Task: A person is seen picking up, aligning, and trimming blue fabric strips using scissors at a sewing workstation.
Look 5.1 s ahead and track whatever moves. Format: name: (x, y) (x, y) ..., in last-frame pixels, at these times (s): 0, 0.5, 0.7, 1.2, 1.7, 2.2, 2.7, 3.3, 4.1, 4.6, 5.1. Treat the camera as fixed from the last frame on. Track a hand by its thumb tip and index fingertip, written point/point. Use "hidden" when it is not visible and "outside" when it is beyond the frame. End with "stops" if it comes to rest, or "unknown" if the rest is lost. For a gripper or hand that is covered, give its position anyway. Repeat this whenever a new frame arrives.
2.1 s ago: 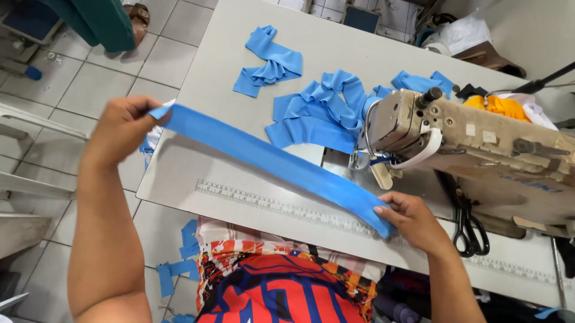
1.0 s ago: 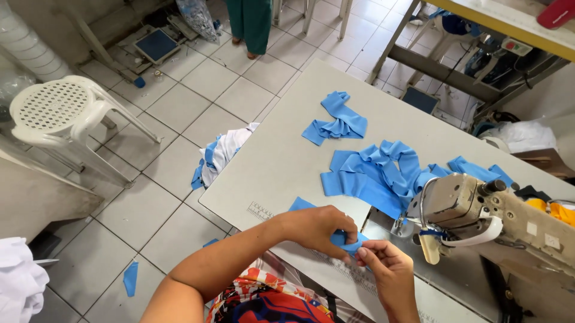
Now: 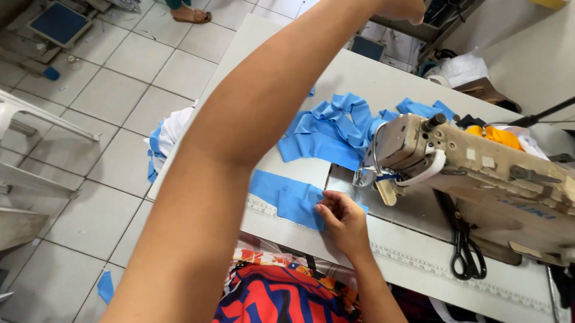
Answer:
blue fabric strip: (295, 199) (301, 205) (316, 207) (310, 200) (317, 206) (327, 206) (325, 204) (315, 204) (312, 175) (313, 176) (312, 170)
left hand: (413, 27)/(397, 19) (347, 131)/(345, 132) (321, 197)/(324, 196) (311, 210)/(310, 209) (320, 221)/(324, 213) (325, 192)/(325, 193) (316, 192)/(323, 181) (339, 228)/(345, 205) (341, 221)/(351, 190) (336, 217)/(349, 188) (337, 209)/(348, 187)
right hand: (318, 207)/(322, 194) (349, 211)/(357, 196) (371, 219)/(374, 215) (355, 223)/(359, 212) (341, 224)/(349, 220) (379, 211)/(387, 213) (362, 211)/(375, 213) (362, 215)/(378, 213) (381, 199)/(370, 186) unknown

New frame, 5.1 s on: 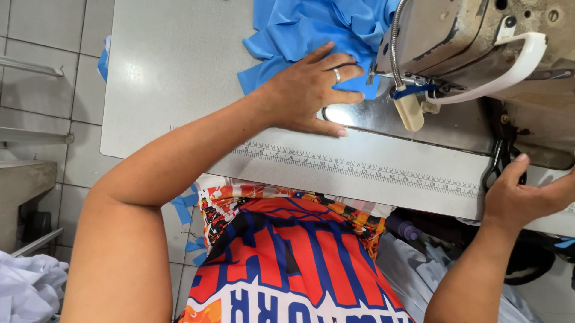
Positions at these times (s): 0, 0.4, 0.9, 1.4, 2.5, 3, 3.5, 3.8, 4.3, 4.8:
blue fabric strip: (307, 81) (308, 57) (321, 49) (332, 44) stops
blue fabric strip: hidden hidden hidden outside hidden (344, 316) (346, 259) (310, 137) (244, 112) (340, 144)
left hand: (344, 135)/(359, 100) (352, 109)/(362, 84) (317, 61)/(305, 43) outside unknown
right hand: (532, 153)/outside (546, 161)/outside (532, 146)/outside (531, 152)/outside (538, 157)/outside (469, 246)/(486, 152) (426, 237)/(430, 235) (433, 188)/(424, 153) (407, 122)/(417, 105) (347, 148)/(353, 117)

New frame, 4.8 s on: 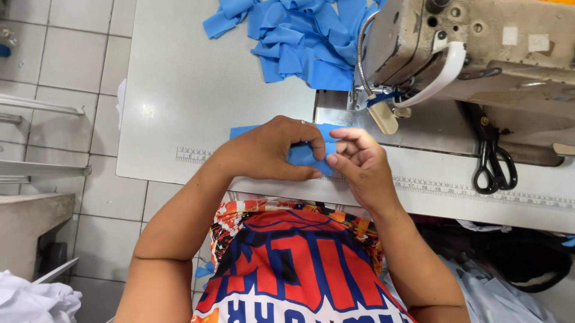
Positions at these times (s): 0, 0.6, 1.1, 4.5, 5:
blue fabric strip: (305, 148) (312, 141) (312, 141) hidden (295, 81)
blue fabric strip: (226, 16) (226, 16) (226, 16) (221, 74) (229, 115)
left hand: (318, 174)/(317, 161) (291, 137)/(298, 121) (294, 137)/(301, 118) unknown
right hand: (329, 157)/(332, 131) (359, 135)/(379, 125) (359, 137)/(377, 131) (229, 169)/(229, 139) (367, 163)/(360, 137)

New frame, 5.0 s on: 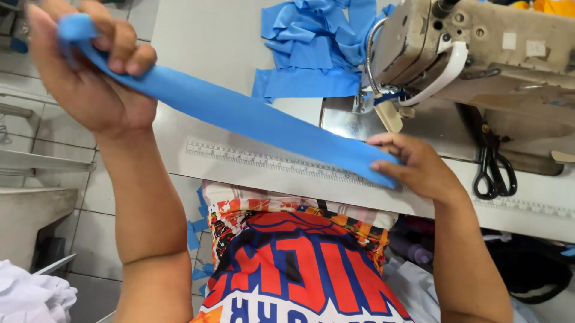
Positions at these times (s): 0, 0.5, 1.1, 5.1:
blue fabric strip: (305, 84) (305, 84) (305, 84) (269, 64)
blue fabric strip: (243, 115) (310, 147) (321, 149) (275, 93)
pile of blue fabric strips: (316, 34) (316, 34) (316, 34) (299, 32)
left hand: (41, 22)/(77, 33) (322, 160)/(335, 153) (300, 150)/(313, 131) (342, 88)/(354, 83)
right hand: (373, 167)/(366, 142) (352, 158)/(333, 143) (368, 144)/(376, 135) unknown

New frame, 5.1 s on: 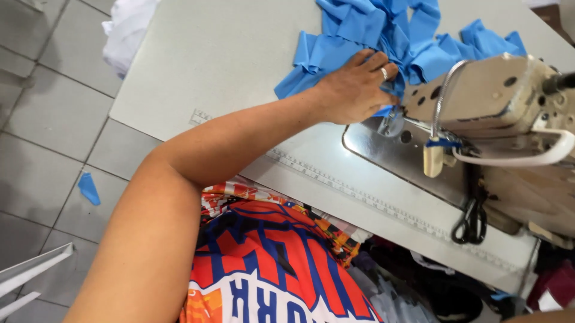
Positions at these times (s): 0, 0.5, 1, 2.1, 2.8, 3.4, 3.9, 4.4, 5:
blue fabric strip: (323, 54) (310, 23) (286, 1) (290, 24) (294, 65) (294, 53) (294, 53) (294, 53) hidden
blue fabric strip: (319, 88) (300, 62) (274, 67) (262, 95) (254, 110) (252, 107) (254, 88) (260, 86) (484, 212)
pile of blue fabric strips: (368, 31) (381, 13) (380, 7) (366, 16) (344, 39) stops
black scissors: (473, 206) (473, 206) (473, 206) (345, 199) (379, 205) (393, 190) (387, 189) (387, 205) (391, 214)
left hand: (387, 106)/(397, 103) (367, 63)/(385, 53) (328, 69)/(356, 55) (319, 106)/(313, 105) (315, 165)/(328, 125) (313, 158)/(326, 127) (301, 152)/(330, 105) (311, 128)/(299, 128) (518, 211)/(500, 224)

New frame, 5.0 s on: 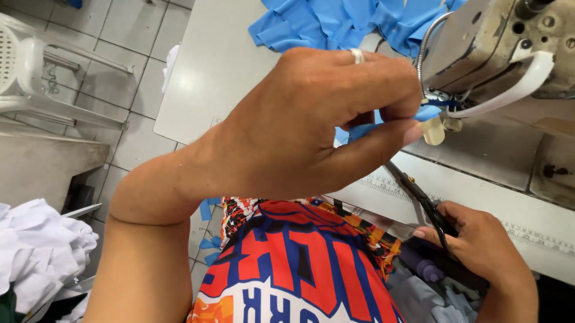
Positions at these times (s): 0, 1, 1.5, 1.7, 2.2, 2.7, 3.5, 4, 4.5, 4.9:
blue fabric strip: (377, 124) (350, 107) (339, 101) (412, 104) (352, 132) (267, 118) (252, 113) (254, 114) (255, 113) (288, 125)
black scissors: (420, 197) (421, 186) (415, 189) (416, 192) (421, 194) (408, 206) (368, 205) (363, 219) (383, 208) (376, 226)
right hand: (416, 232)/(444, 236) (418, 231)/(443, 235) (415, 232)/(440, 234) (414, 232)/(438, 233) (416, 232)/(442, 234) (409, 253)/(421, 258) (368, 244)/(383, 254) (378, 257)/(393, 260) (393, 253)/(426, 244) (395, 265)/(399, 275)

